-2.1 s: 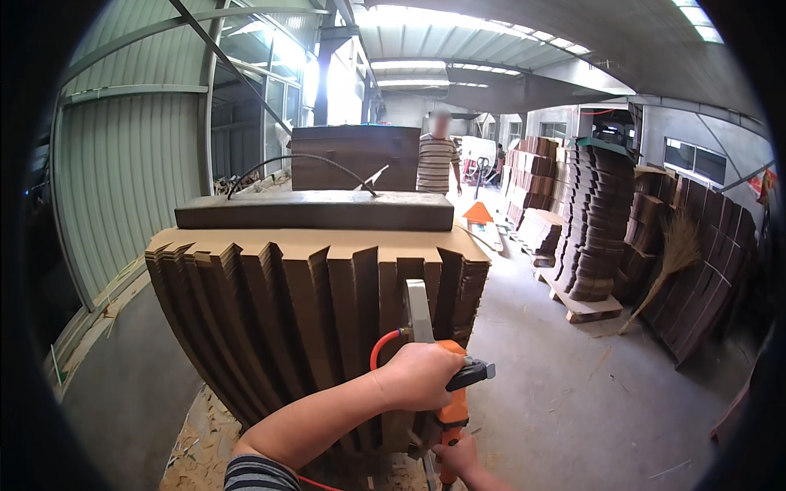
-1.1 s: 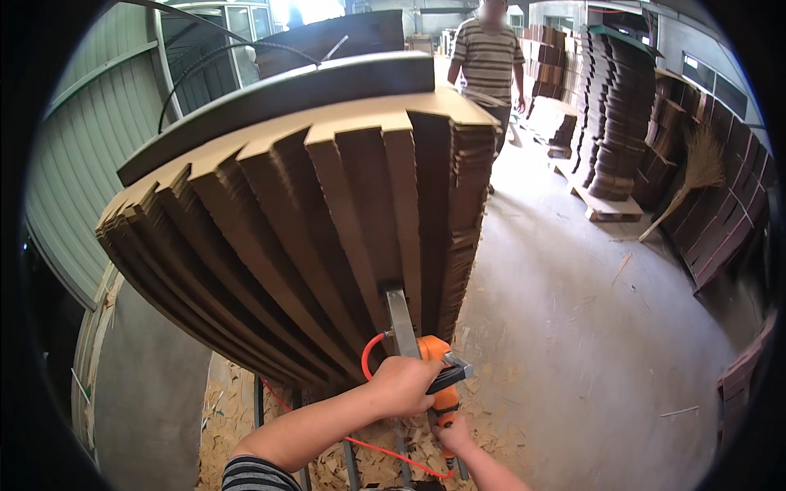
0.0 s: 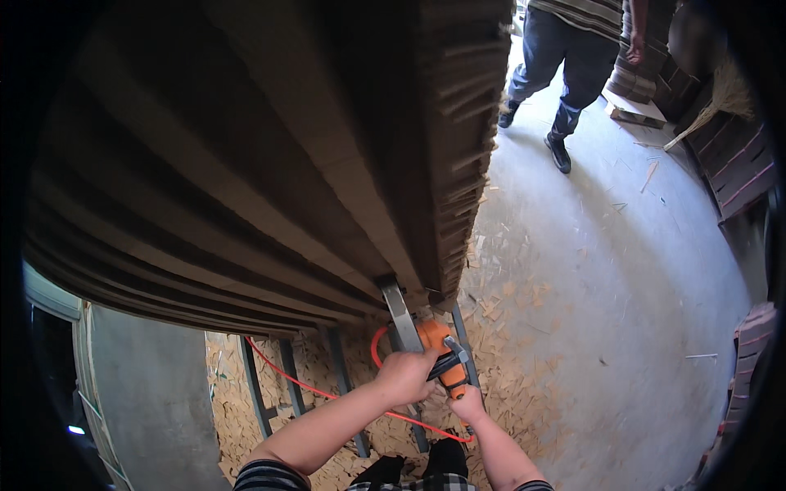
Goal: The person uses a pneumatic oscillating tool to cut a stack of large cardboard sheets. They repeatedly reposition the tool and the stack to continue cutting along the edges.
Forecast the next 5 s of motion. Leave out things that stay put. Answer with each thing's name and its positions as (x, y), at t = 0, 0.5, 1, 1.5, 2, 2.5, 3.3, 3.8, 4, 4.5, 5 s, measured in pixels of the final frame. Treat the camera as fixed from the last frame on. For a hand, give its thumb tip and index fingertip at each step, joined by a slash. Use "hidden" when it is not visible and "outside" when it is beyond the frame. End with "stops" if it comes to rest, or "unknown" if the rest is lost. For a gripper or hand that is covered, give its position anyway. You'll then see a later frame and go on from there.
orange pneumatic cutting tool: (437, 346) (441, 346) (445, 347) (437, 398) hidden hidden outside outside outside (130, 432) (107, 320)
red air hose: (329, 395) (329, 395) (329, 395) (329, 395) (329, 395) (329, 395) (213, 381) (102, 338) (106, 331) (145, 232) hidden
left hand: (430, 383)/(429, 363) (436, 367)/(434, 353) (433, 355)/(434, 342) (428, 405)/(431, 386) outside outside outside unknown
right hand: (449, 400)/(454, 394) (455, 393)/(461, 387) (457, 392)/(460, 388) (451, 448)/(458, 449) outside (474, 481)/(471, 477) unknown

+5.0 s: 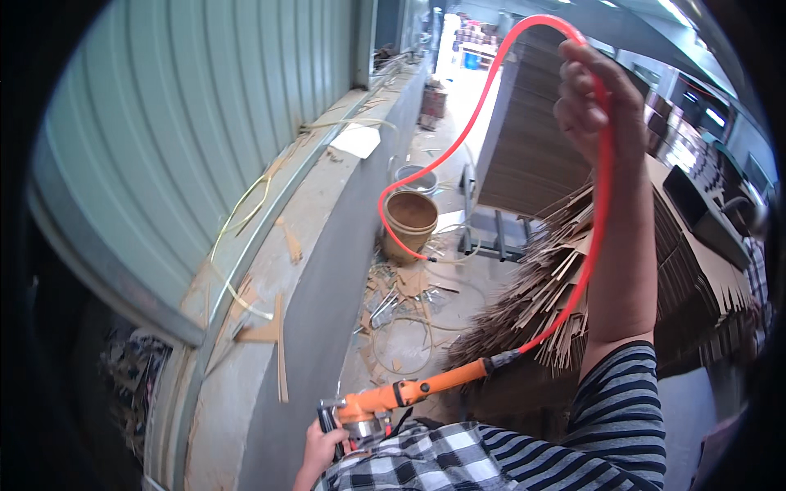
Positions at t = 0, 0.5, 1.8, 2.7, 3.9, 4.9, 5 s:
orange pneumatic cutting tool: (383, 399) (419, 268) (500, 185) (551, 232) (571, 241) (583, 224) (576, 230)
red air hose: (589, 61) (546, 6) (532, 293) (401, 328) (582, 133) hidden hidden
cardboard waste strip: hidden hidden hidden hidden (636, 237) (652, 239) (650, 247)
left hand: (345, 435)/(338, 429) (372, 277)/(370, 271) (486, 175)/(487, 176) (533, 220)/(540, 233) (557, 226)/(557, 237) (568, 207)/(564, 211) (564, 215)/(561, 219)
right hand: (586, 59)/(552, 52) outside (542, 283)/(543, 288) (403, 309)/(397, 316) (641, 155)/(646, 159) (653, 171)/(661, 171) (655, 175)/(664, 181)

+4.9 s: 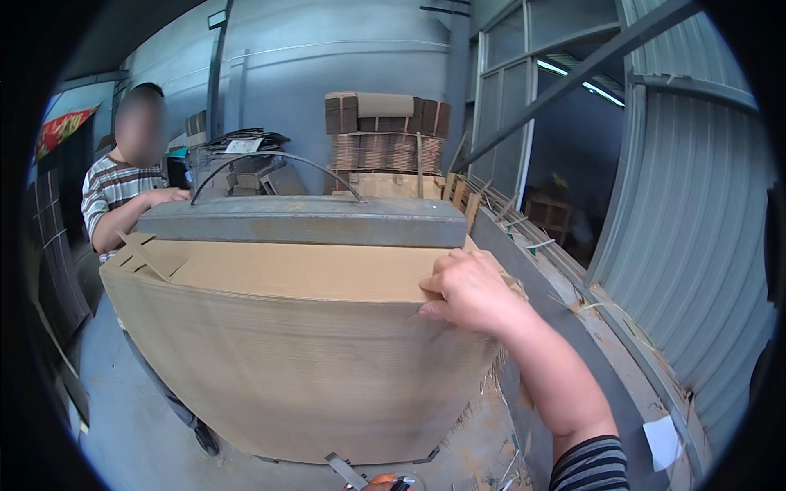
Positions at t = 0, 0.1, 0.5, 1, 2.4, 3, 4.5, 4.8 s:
orange pneumatic cutting tool: (381, 481) (383, 485) (380, 489) (373, 486) (560, 445) (551, 436) (536, 455) (533, 465)
cardboard waste strip: (432, 295) (425, 301) (437, 287) (528, 315) hidden hidden hidden hidden
left hand: outside outside outside outside (563, 430)/(543, 415) (554, 413)/(551, 387) outside/(527, 485) outside/(523, 490)
right hand: (429, 309)/(433, 287) (425, 306)/(425, 284) (437, 298)/(434, 290) outside/(469, 490) outside outside outside outside

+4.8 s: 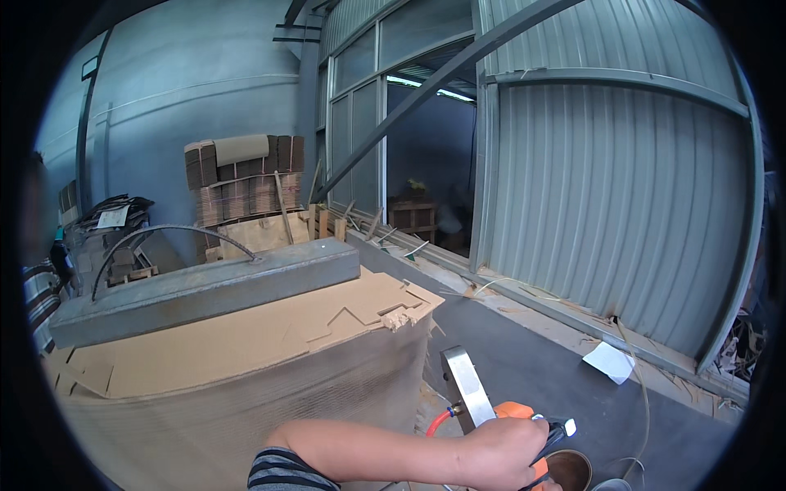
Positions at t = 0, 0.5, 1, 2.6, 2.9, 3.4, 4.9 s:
orange pneumatic cutting tool: (513, 423) (554, 398) (542, 331) (517, 306) (509, 315) (513, 310) (487, 339)
left hand: (527, 464)/(524, 439) (559, 370)/(543, 362) (540, 297)/(523, 295) (529, 277)/(509, 280) (520, 282)/(503, 287) (526, 278)/(514, 284) (511, 315)/(498, 315)
right hand: outside (550, 461)/(558, 441) (570, 394)/(564, 378) (545, 354)/(534, 347) (537, 364)/(527, 358) (532, 351)/(521, 344) (515, 372)/(502, 367)

